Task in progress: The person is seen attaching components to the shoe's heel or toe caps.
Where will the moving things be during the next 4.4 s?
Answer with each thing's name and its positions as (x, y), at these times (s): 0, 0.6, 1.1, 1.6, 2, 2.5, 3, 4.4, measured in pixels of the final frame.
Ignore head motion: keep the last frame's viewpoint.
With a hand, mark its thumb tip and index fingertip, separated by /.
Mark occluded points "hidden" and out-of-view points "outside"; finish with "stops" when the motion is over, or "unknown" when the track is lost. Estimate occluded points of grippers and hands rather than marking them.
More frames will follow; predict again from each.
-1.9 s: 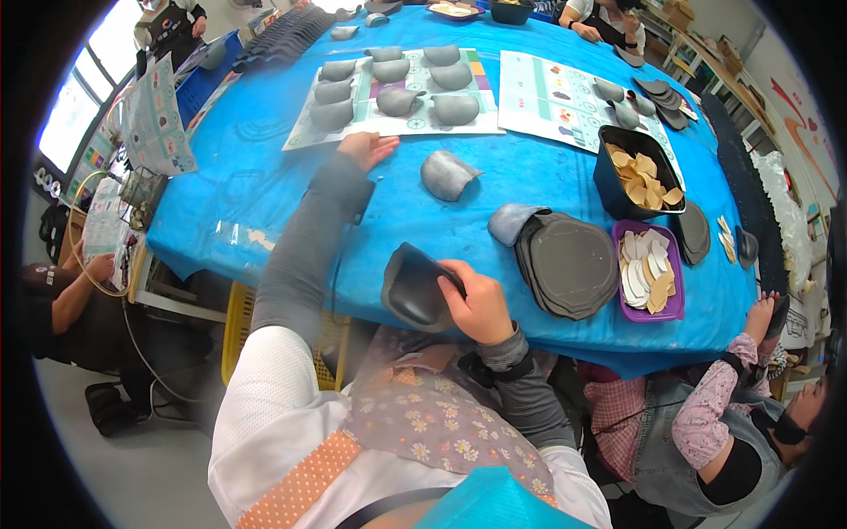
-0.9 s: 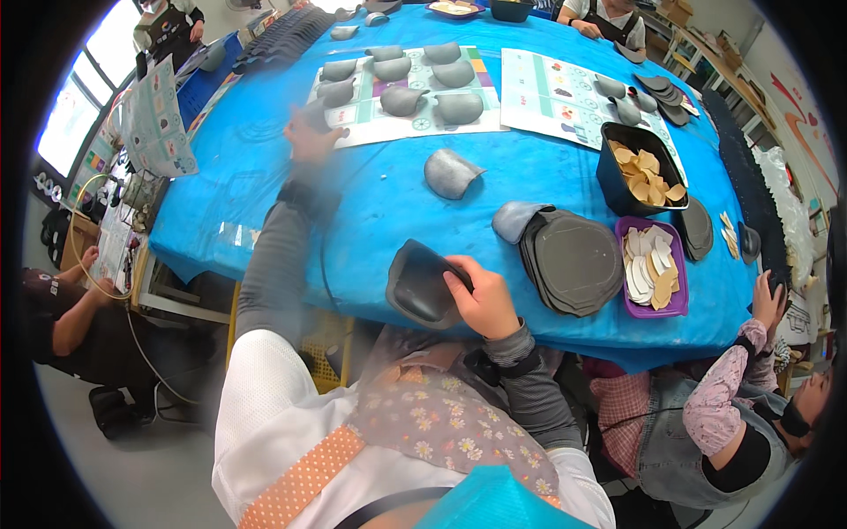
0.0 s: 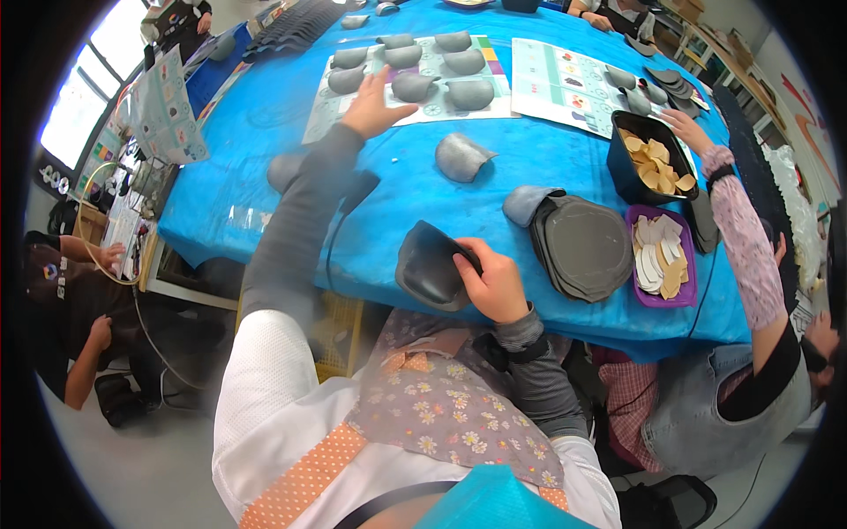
black curved shoe piece: (433, 266) (435, 264) (434, 267) (435, 266) (436, 266) (437, 266) (435, 267) (469, 290)
gray curved toe cap: (413, 87) (413, 88) (364, 159) hidden hidden hidden (359, 163) (359, 163)
gray curved toe cap: (470, 94) (470, 94) (470, 94) (470, 94) (470, 94) (471, 88) (356, 75) (239, 196)
left hand: (413, 107)/(382, 65) (423, 89)/(379, 50) (372, 171)/(323, 119) (429, 119)/(407, 67) (498, 96)/(465, 51) (490, 82)/(452, 41) (339, 83)/(326, 56) (457, 265)/(464, 248)
right hand: (459, 253)/(459, 241) (459, 252)/(459, 239) (458, 252)/(458, 239) (457, 254)/(457, 241) (458, 255)/(457, 241) (456, 254)/(456, 243) (458, 253)/(458, 240) (503, 273)/(489, 258)

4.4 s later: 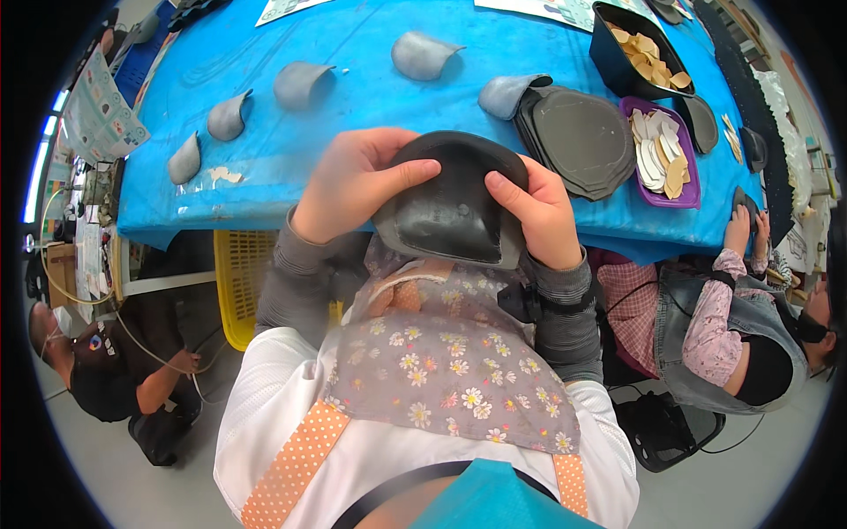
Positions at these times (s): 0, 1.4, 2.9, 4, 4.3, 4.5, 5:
black curved shoe piece: (453, 198) (449, 164) (422, 206) (428, 209) (431, 212) (434, 209) (442, 207)
pale green printed sheet: (556, 9) (556, 9) outside hidden hidden hidden hidden
left hand: (433, 171)/(438, 150) (379, 167)/(461, 106) outside outside unknown
right hand: (491, 173)/(471, 158) (496, 156)/(489, 159) (462, 196)/(474, 201) (464, 199)/(473, 201) (467, 200)/(471, 194) (469, 200)/(473, 195) (474, 198)/(480, 197)

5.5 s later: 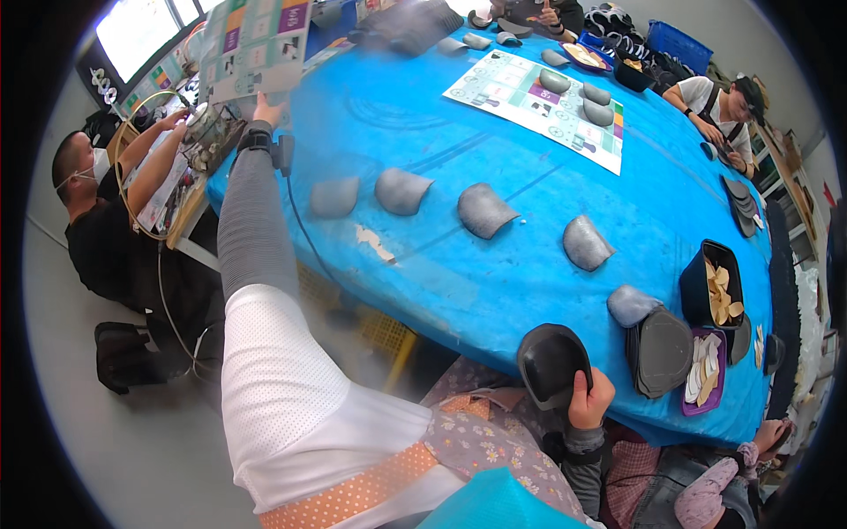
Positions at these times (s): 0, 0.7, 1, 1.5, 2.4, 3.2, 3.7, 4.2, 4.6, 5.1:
black curved shoe piece: (552, 365) (545, 365) (541, 368) (537, 376) (538, 380) (575, 362) (592, 366) (578, 356) (582, 349) (579, 346)
printed sheet with purple patches: (543, 106) (543, 106) (543, 106) (547, 100) (633, 149) (677, 240) stops
left hand: (285, 97)/(259, 85) (382, 57)/(374, 55) (506, 63)/(494, 65) (530, 108)/(523, 111) (629, 170)/(628, 170) (692, 209)/(682, 199) (594, 419)/(637, 325) (582, 359)/(607, 306) (589, 401)/(614, 325) (578, 328)/(567, 290)
right hand: (578, 371)/(579, 376) (575, 371)/(577, 370) (570, 373)/(574, 370) (561, 381)/(570, 379) (561, 382)/(572, 382) (602, 367)/(594, 359) (600, 367)/(574, 370) (584, 364)/(570, 370) (587, 362)/(572, 371) (619, 373)/(620, 385)

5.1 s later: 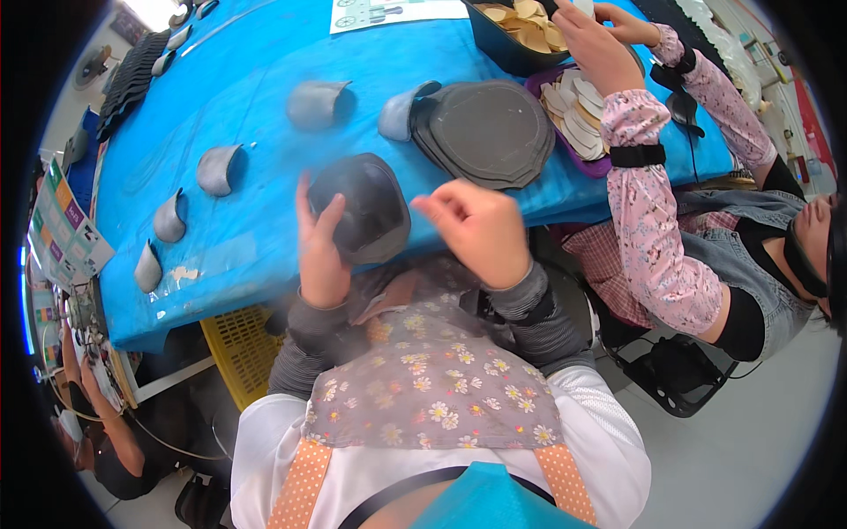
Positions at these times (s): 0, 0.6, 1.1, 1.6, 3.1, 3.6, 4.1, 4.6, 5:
white crescent adhesive pad: hidden hidden hidden hidden hidden (570, 120) (563, 147) (564, 147) (405, 178)
left hand: (336, 195)/(318, 166) (311, 196)/(287, 167) (319, 198)/(300, 168) (321, 198)/(306, 168) (327, 199)/(323, 178) (301, 190)/(300, 168) (329, 196)/(336, 180) (325, 202)/(333, 187) (377, 192)/(391, 149)
right hand: (425, 200)/(449, 208) (560, 138)/(569, 132) (567, 140)/(571, 129) (561, 141)/(564, 136) (580, 155)/(580, 150) (626, 127)/(621, 124) (625, 133)/(629, 128) (571, 151)/(577, 134) (421, 181)/(414, 172)

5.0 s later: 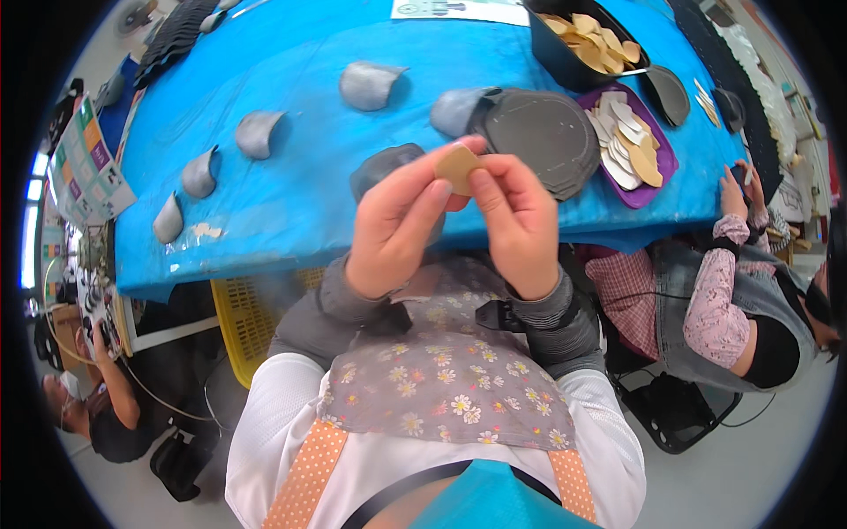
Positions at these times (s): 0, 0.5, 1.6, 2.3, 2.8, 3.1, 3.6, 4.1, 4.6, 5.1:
white crescent adhesive pad: (457, 169) (451, 197) (447, 231) (456, 240) (460, 254) (463, 260) (459, 275) (455, 266) (446, 253) (409, 189)
tan backing paper: hidden hidden hidden hidden hidden hidden hidden hidden (453, 257) (609, 51)
left hand: (434, 176)/(453, 137) (436, 183)/(449, 151) (449, 208)/(458, 183) (448, 222)/(437, 200) (444, 235)/(431, 209) (449, 248)/(435, 220) (453, 258)/(446, 234) (450, 253)/(445, 234) (435, 248)/(425, 242) (371, 209)/(352, 201)
right hand: (478, 173)/(470, 165) (466, 191)/(454, 158) (465, 196)/(473, 191) (449, 210)/(459, 205) (446, 226)/(445, 209) (448, 227)/(452, 214) (456, 238)/(461, 231) (457, 232)/(465, 226) (460, 232)/(467, 228) (624, 47)/(631, 47)

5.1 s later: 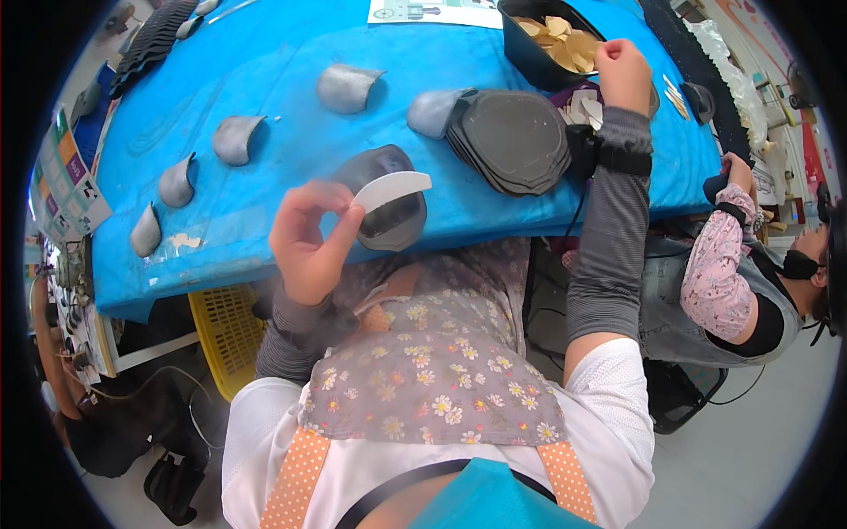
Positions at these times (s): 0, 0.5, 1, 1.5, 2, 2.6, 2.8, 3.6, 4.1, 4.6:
black curved shoe piece: (380, 201) (380, 201) (380, 201) (367, 156) (362, 163) (359, 170) (360, 169) (353, 176) (373, 178) (381, 200)
white crescent adhesive pad: (392, 189) (383, 183) (391, 157) (371, 162) (367, 173) (357, 147) (358, 146) (348, 154) (371, 157) (373, 173)
left hand: (357, 209)/(340, 202) (348, 204)/(324, 191) (333, 178)/(328, 169) (333, 181)/(324, 148) (336, 175)/(330, 164) (338, 160)/(328, 157) (338, 156)/(328, 157) (328, 159)/(315, 174) (361, 160)/(356, 159) (360, 177)/(361, 176)
right hand: (597, 46)/(604, 46) (434, 181)/(438, 164) (427, 170)/(431, 163) (412, 176)/(413, 167) (404, 186)/(408, 177) (390, 157)/(400, 154) (389, 156)/(401, 155) (382, 164)/(397, 163) (395, 156)/(410, 154) (390, 163)/(403, 147)

